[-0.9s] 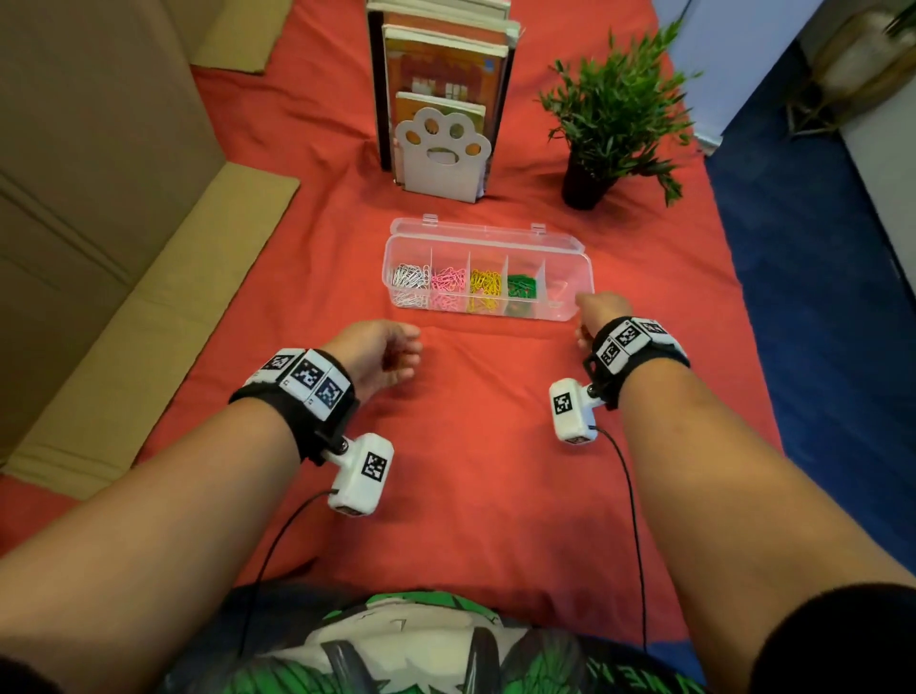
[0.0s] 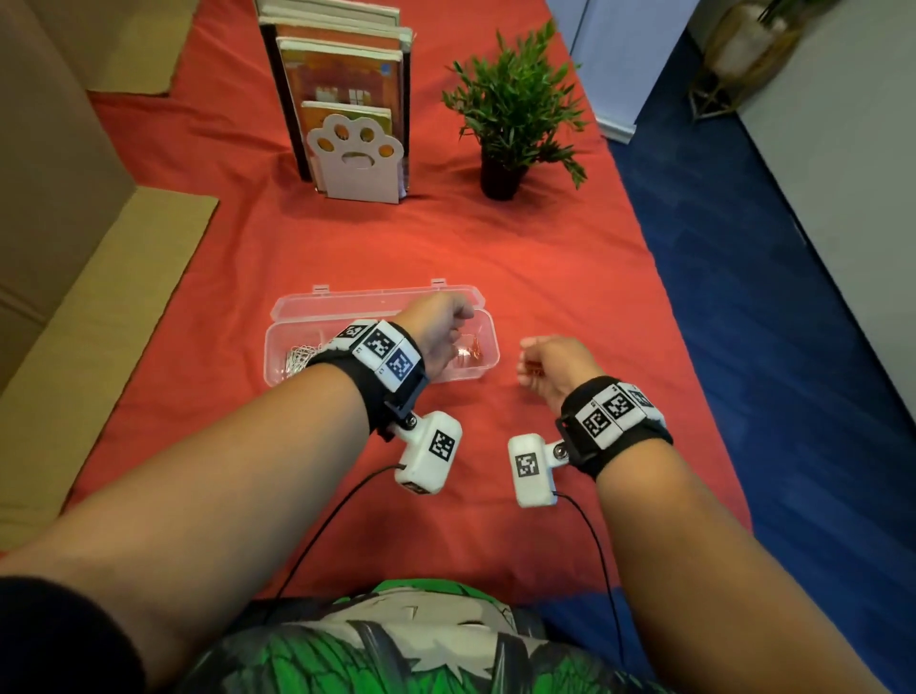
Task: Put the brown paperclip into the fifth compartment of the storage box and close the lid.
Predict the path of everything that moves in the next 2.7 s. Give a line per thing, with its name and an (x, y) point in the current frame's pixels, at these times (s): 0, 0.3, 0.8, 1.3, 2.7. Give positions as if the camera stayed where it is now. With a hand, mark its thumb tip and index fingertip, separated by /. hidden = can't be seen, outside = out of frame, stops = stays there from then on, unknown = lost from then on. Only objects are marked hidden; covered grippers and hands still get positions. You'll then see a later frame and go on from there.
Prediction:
brown paperclips: (532, 368) (465, 348) (465, 348) (465, 348) hidden
left hand: (472, 319)/(467, 312) (365, 302)/(370, 275) (291, 351)/(293, 339) (271, 344)/(285, 345) (294, 353)/(291, 341)
right hand: (529, 357)/(521, 345) (487, 328)/(468, 316) (481, 304)/(481, 299) (515, 307)/(492, 286) (332, 381)/(331, 328)

